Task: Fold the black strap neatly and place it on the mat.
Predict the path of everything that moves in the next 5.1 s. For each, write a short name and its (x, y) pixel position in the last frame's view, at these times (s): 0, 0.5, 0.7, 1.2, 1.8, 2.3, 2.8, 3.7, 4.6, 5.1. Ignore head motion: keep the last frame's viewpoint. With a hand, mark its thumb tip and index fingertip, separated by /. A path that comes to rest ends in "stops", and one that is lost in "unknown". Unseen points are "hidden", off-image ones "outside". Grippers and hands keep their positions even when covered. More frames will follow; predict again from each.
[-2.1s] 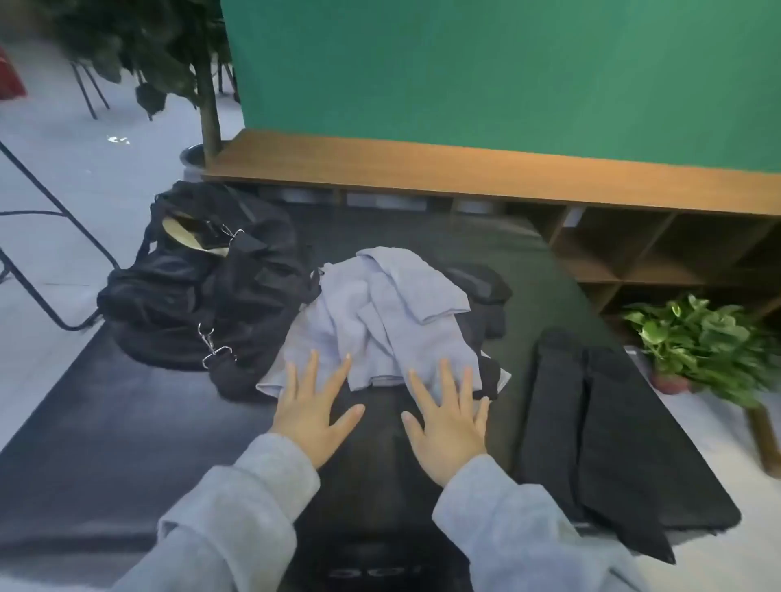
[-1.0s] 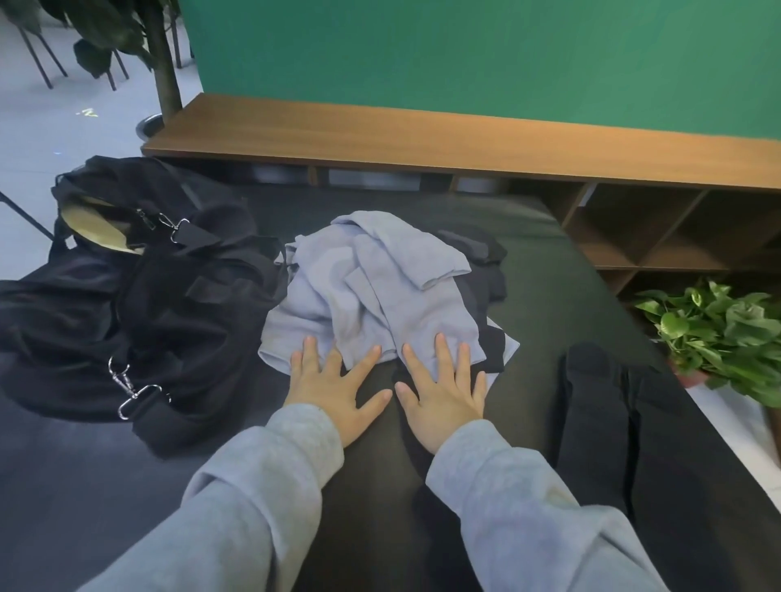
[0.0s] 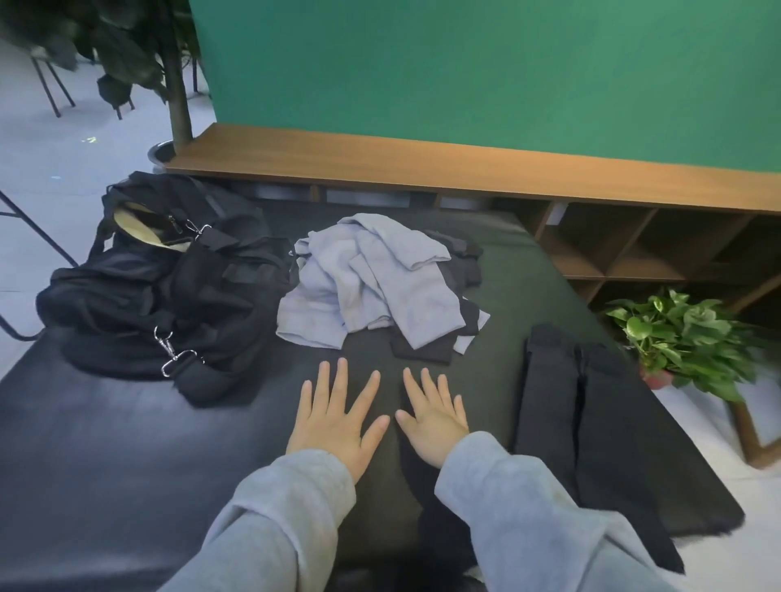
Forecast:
black strap: (548, 409) (548, 409) (548, 409) (548, 409) (536, 408) (494, 405) (472, 418) (369, 444) (361, 436) (363, 429)
right hand: (400, 406)/(406, 366) (443, 463)/(444, 417) (495, 466)/(494, 419) (540, 470)/(534, 440) (565, 463)/(552, 447) (535, 455)/(530, 433) (481, 485)/(482, 467) (399, 547)/(376, 514) (377, 538)/(388, 481) (376, 524)/(373, 501)

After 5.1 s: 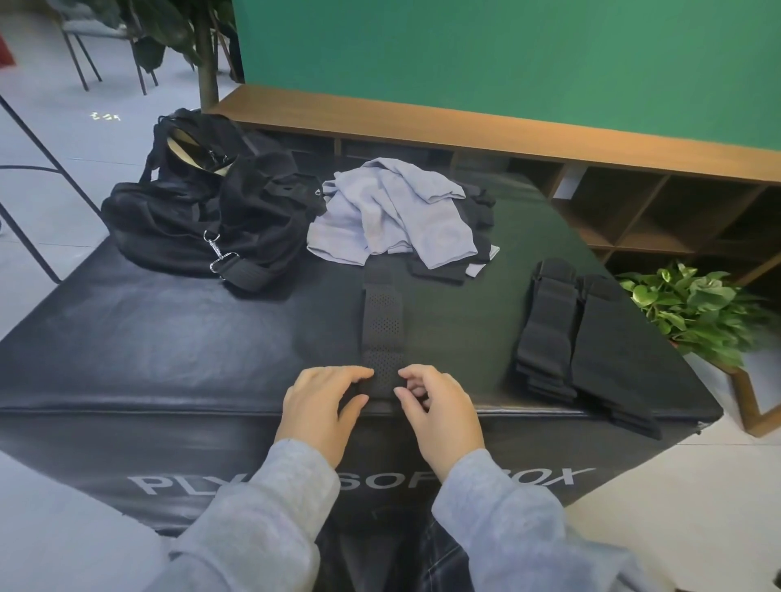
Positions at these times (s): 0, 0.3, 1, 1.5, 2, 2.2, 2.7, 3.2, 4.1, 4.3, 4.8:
left hand: (365, 392)/(369, 367) (368, 387)/(370, 356) (360, 384)/(369, 359) (360, 372)/(362, 354) (361, 374)/(366, 343) (358, 374)/(364, 340) (353, 373)/(363, 351) (358, 365)/(350, 363) (391, 364)/(367, 333) (382, 367)/(368, 334) (378, 374)/(353, 326)
right hand: (397, 386)/(394, 371) (390, 391)/(391, 359) (392, 378)/(380, 368) (400, 372)/(404, 353) (394, 375)/(394, 340) (396, 374)/(391, 341) (388, 376)/(383, 358) (395, 366)/(408, 366) (406, 362)/(395, 356) (418, 340)/(427, 329) (409, 324)/(405, 318)

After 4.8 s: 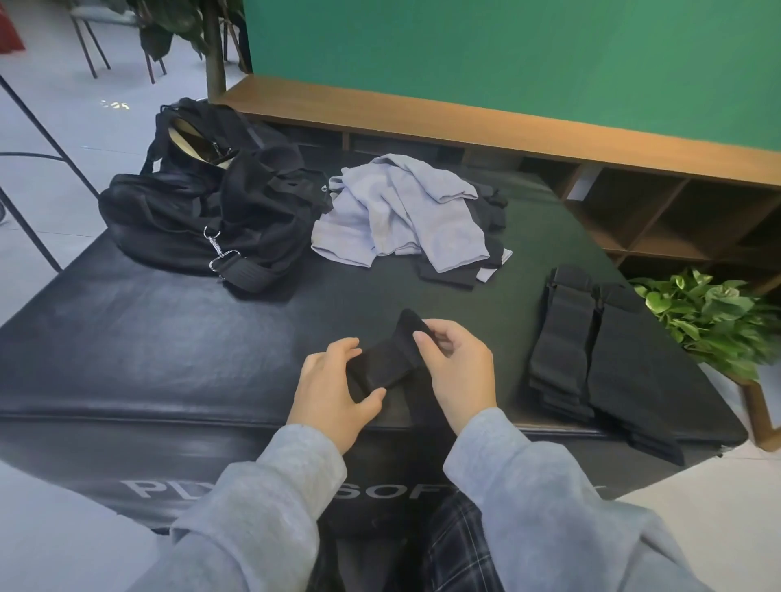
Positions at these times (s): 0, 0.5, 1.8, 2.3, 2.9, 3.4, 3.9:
black strap: (387, 358) (374, 367) (330, 366) (219, 329) (162, 300) (165, 306) (165, 306)
left hand: (383, 385)/(358, 333) (380, 387)/(352, 332) (331, 395)/(339, 348) (237, 368)/(227, 322) (200, 331)/(183, 292) (350, 367)/(362, 345) (383, 389)/(399, 352)
right hand: (417, 333)/(414, 326) (380, 375)/(376, 360) (359, 389)/(342, 348) (292, 368)/(290, 329) (301, 361)/(297, 328) (440, 354)/(426, 346) (538, 378)/(552, 345)

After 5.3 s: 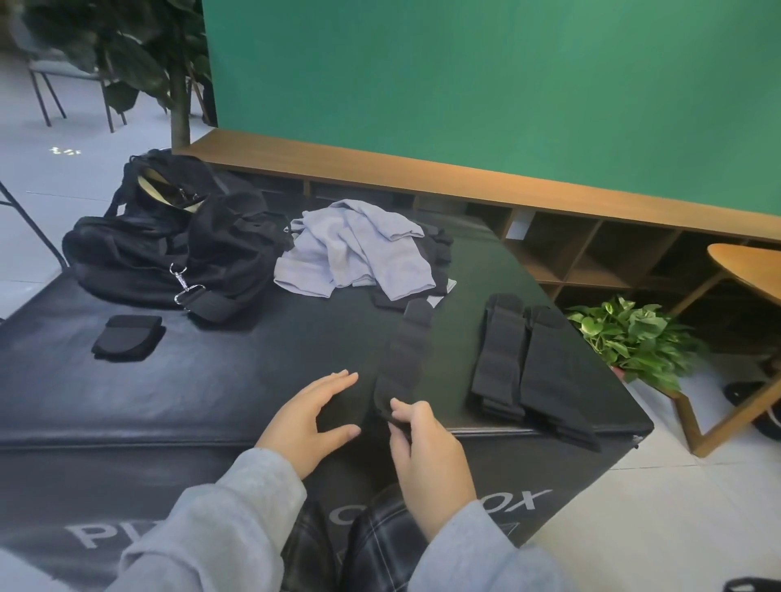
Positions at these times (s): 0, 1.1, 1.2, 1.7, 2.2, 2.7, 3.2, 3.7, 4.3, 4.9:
black strap: (404, 363) (350, 349) (351, 347) (351, 346) (355, 351) (349, 349) (352, 354) (352, 356) stops
left hand: (356, 425)/(361, 372) (348, 404)/(351, 403) (346, 394)/(342, 395) (338, 391)/(338, 381) (334, 407)/(337, 372) (332, 400)/(341, 379) (337, 395)/(323, 391) (336, 393)/(332, 392) (331, 405)/(341, 376) (337, 392)/(345, 380)
right hand: (393, 415)/(396, 406) (365, 412)/(363, 408) (366, 401)/(366, 391) (358, 391)/(364, 370) (360, 405)/(358, 370) (357, 401)/(350, 377) (368, 400)/(384, 392) (369, 396)/(369, 390) (367, 406)/(358, 374) (365, 394)/(364, 391)

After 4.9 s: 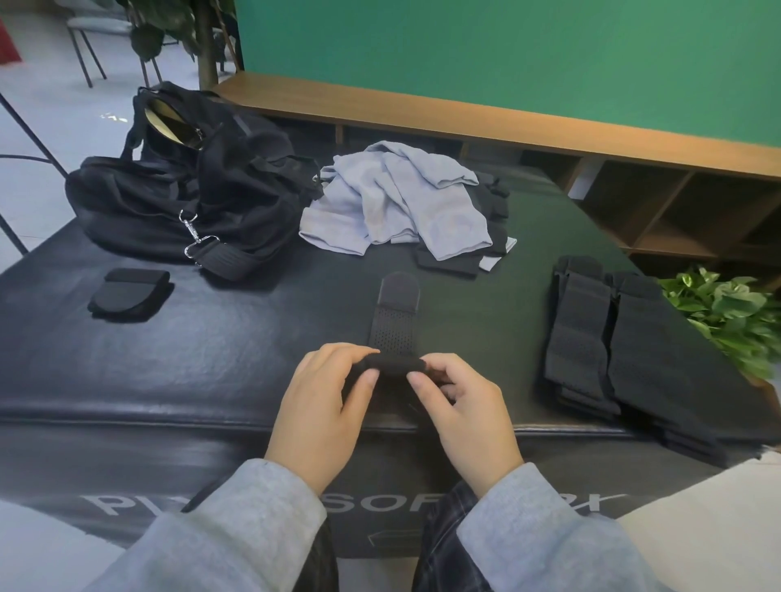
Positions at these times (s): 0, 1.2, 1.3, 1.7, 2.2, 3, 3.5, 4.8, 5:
black strap: (394, 331) (390, 343) (393, 344) (392, 350) (372, 360) (336, 356) (238, 323) (185, 295) (185, 295)
left hand: (373, 370)/(382, 356) (397, 379)/(367, 339) (392, 378)/(369, 340) (388, 379)/(371, 341) (387, 381)/(345, 324) (340, 387)/(335, 381) (233, 349)/(230, 354) (353, 396)/(325, 359) (372, 389)/(346, 368)
right hand: (407, 375)/(408, 373) (408, 366)/(393, 353) (411, 353)/(427, 343) (414, 326)/(421, 330) (393, 359)/(393, 358) (377, 378)/(358, 357) (334, 377)/(333, 326) (475, 365)/(457, 345) (526, 373)/(539, 325)

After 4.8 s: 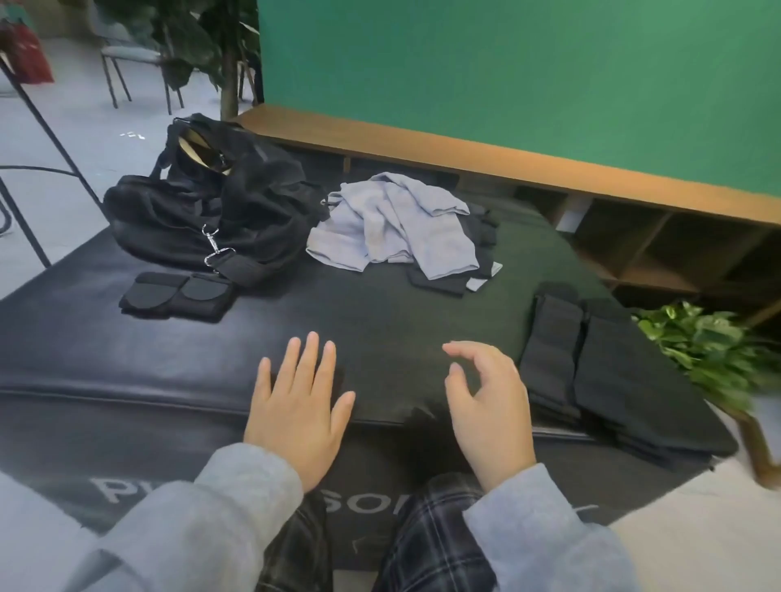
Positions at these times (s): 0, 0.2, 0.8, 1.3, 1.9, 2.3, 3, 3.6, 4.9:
black strap: (552, 352) (552, 352) (549, 342) (548, 330) (504, 335) (488, 339) (457, 349) (387, 347) (376, 339)
left hand: (345, 391)/(322, 360) (362, 385)/(340, 369) (363, 390)/(348, 379) (365, 390)/(352, 386) (366, 393)/(358, 390) (468, 379)/(481, 333) (423, 392)/(433, 385) (380, 387)/(386, 383) (345, 400)/(360, 373)
right hand: (451, 366)/(437, 348) (497, 378)/(511, 337) (524, 384)/(516, 356) (541, 352)/(534, 336) (488, 371)/(482, 350) (481, 371)/(470, 358) (450, 390)/(446, 383) (401, 404)/(393, 387) (384, 401)/(381, 373)

